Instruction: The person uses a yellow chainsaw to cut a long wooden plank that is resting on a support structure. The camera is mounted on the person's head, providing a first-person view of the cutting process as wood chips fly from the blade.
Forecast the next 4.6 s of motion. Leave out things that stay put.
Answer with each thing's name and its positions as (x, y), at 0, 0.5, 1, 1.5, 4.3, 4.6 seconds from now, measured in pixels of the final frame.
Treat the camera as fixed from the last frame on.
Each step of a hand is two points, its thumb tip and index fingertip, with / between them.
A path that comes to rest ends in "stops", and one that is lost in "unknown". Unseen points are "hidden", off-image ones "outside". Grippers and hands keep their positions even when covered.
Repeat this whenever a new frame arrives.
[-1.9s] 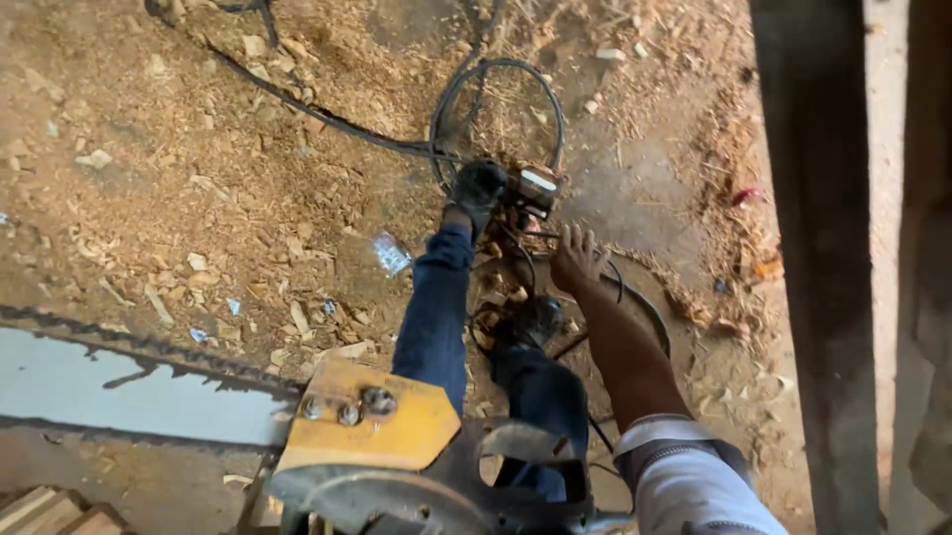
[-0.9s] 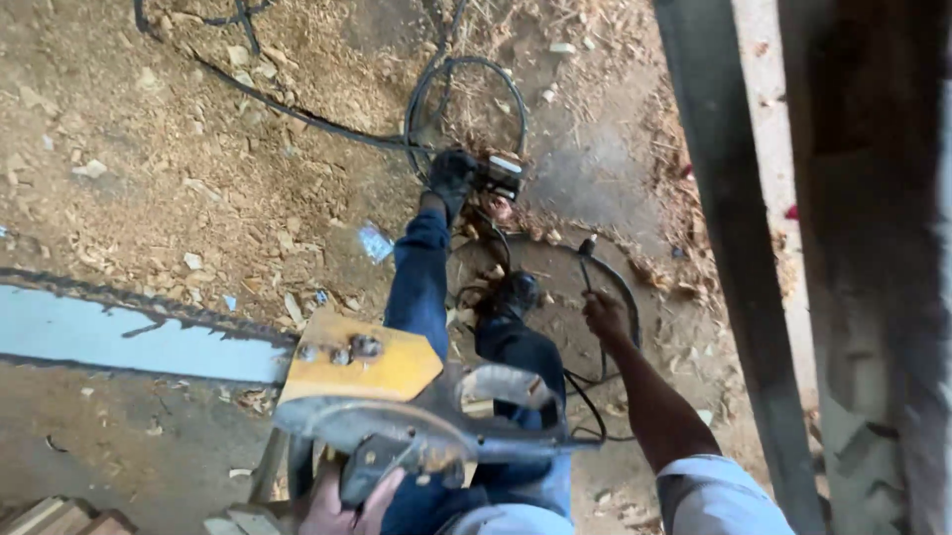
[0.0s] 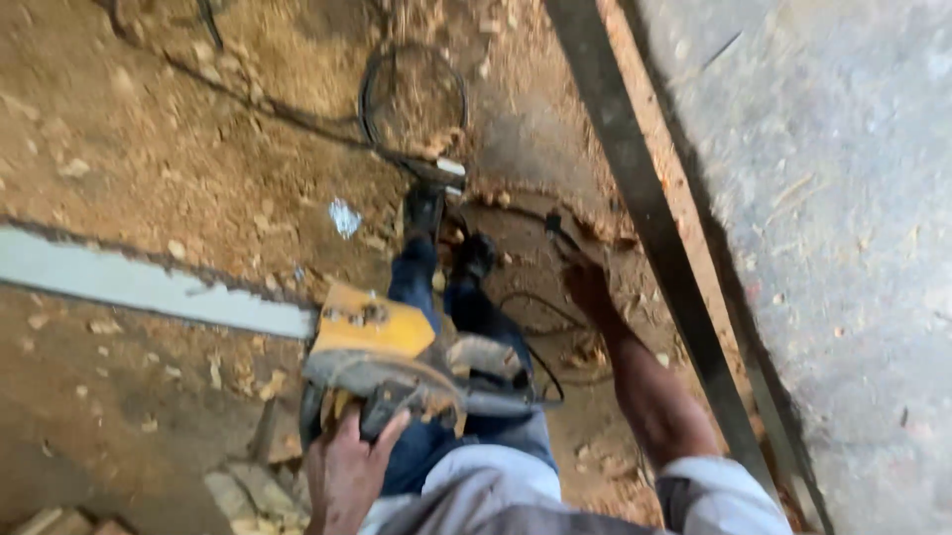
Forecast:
yellow electric chainsaw: (375, 354) (372, 347) (368, 363) (330, 383) hidden hidden
black power cord with plug: (559, 235) (562, 242) (504, 256) (470, 250) (454, 238) (459, 240)
left hand: (400, 415)/(365, 419) (396, 409)/(358, 406) (396, 427)/(359, 424) (357, 438)/(314, 420) unknown
right hand: (566, 266)/(562, 253) (568, 270)/(567, 262) (516, 282)/(513, 265) (475, 270)/(480, 277) (452, 243)/(454, 256) (455, 275)/(463, 257)

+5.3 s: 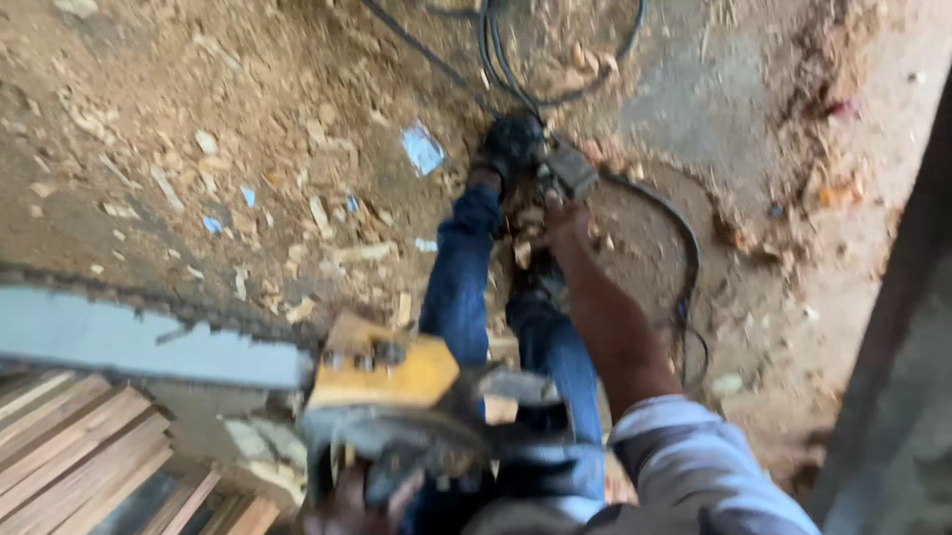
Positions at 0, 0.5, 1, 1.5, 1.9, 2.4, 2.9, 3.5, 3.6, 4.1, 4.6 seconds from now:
yellow electric chainsaw: (384, 401) (366, 500) (377, 530) outside (417, 524) outside outside outside outside outside outside
black power cord with plug: (553, 196) (602, 415) stops
left hand: (417, 468)/(365, 452) outside/(366, 522) outside outside outside outside outside outside outside outside outside
right hand: (565, 189)/(556, 196) outside/(495, 471) outside/(481, 489) outside/(469, 488) (541, 519)/(532, 469) (584, 501)/(574, 478) outside outside outside outside outside

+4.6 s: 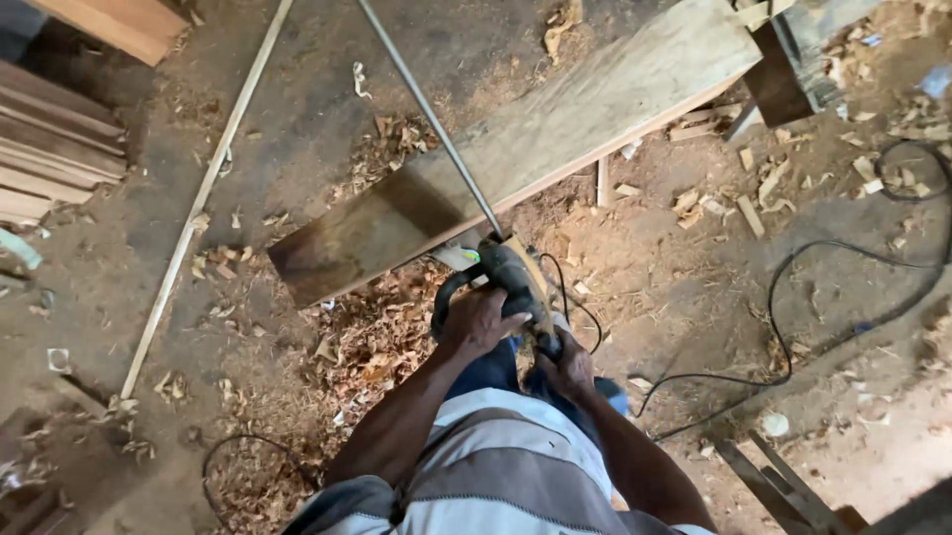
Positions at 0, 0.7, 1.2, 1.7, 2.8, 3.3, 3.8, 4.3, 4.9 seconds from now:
yellow electric chainsaw: (515, 273) (512, 268) (511, 265) (509, 264) (503, 262) (501, 260) (499, 263) (501, 262) (510, 262)
left hand: (528, 320)/(503, 313) (525, 303)/(504, 296) (525, 295)/(501, 296) (523, 295)/(497, 295) (513, 297)/(494, 291) (516, 293)/(492, 289) (509, 289)/(489, 288) (508, 286)/(489, 286) (520, 289)/(500, 285)
right hand: (538, 359)/(554, 330) (537, 347)/(552, 317) (535, 346)/(548, 316) (533, 346)/(546, 315) (527, 344)/(539, 316) (522, 348)/(536, 321) (520, 352)/(534, 325) (519, 353)/(532, 329) (537, 356)/(551, 330)

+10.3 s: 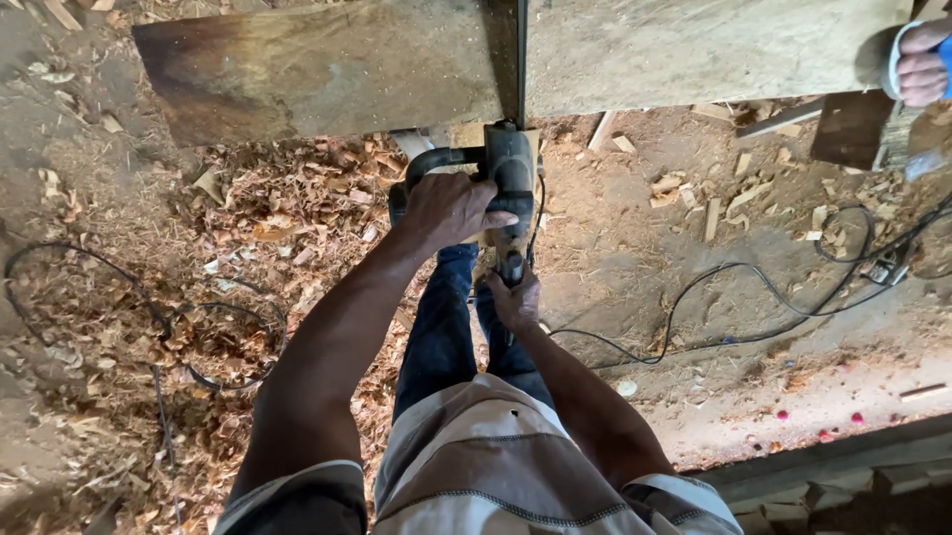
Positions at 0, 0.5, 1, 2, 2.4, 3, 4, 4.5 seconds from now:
left hand: (515, 218)/(483, 200) (515, 215)/(485, 199) (517, 212)/(483, 196) (517, 203)/(490, 183) (516, 199)/(490, 179) (518, 192)/(493, 166) (517, 184)/(493, 158) (519, 179)/(495, 155)

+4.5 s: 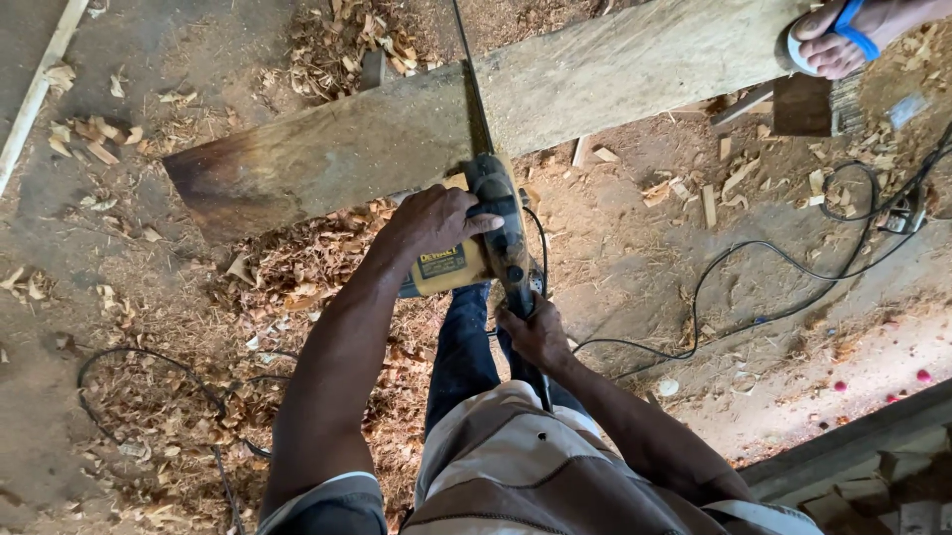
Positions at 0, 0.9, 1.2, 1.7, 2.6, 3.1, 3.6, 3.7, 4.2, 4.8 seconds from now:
left hand: (501, 216)/(478, 198) (495, 206)/(473, 194) (495, 202)/(473, 192) (500, 221)/(479, 208) (504, 239)/(476, 236) (507, 243)/(476, 240) stops
right hand: (501, 312)/(512, 312) (494, 314)/(507, 314) (495, 315)/(509, 317) (502, 313)/(515, 314) (497, 310)/(508, 307) (497, 306)/(506, 303) (495, 302)/(505, 300) (497, 301)/(506, 298) (493, 294)/(503, 290) (492, 292)/(502, 288)

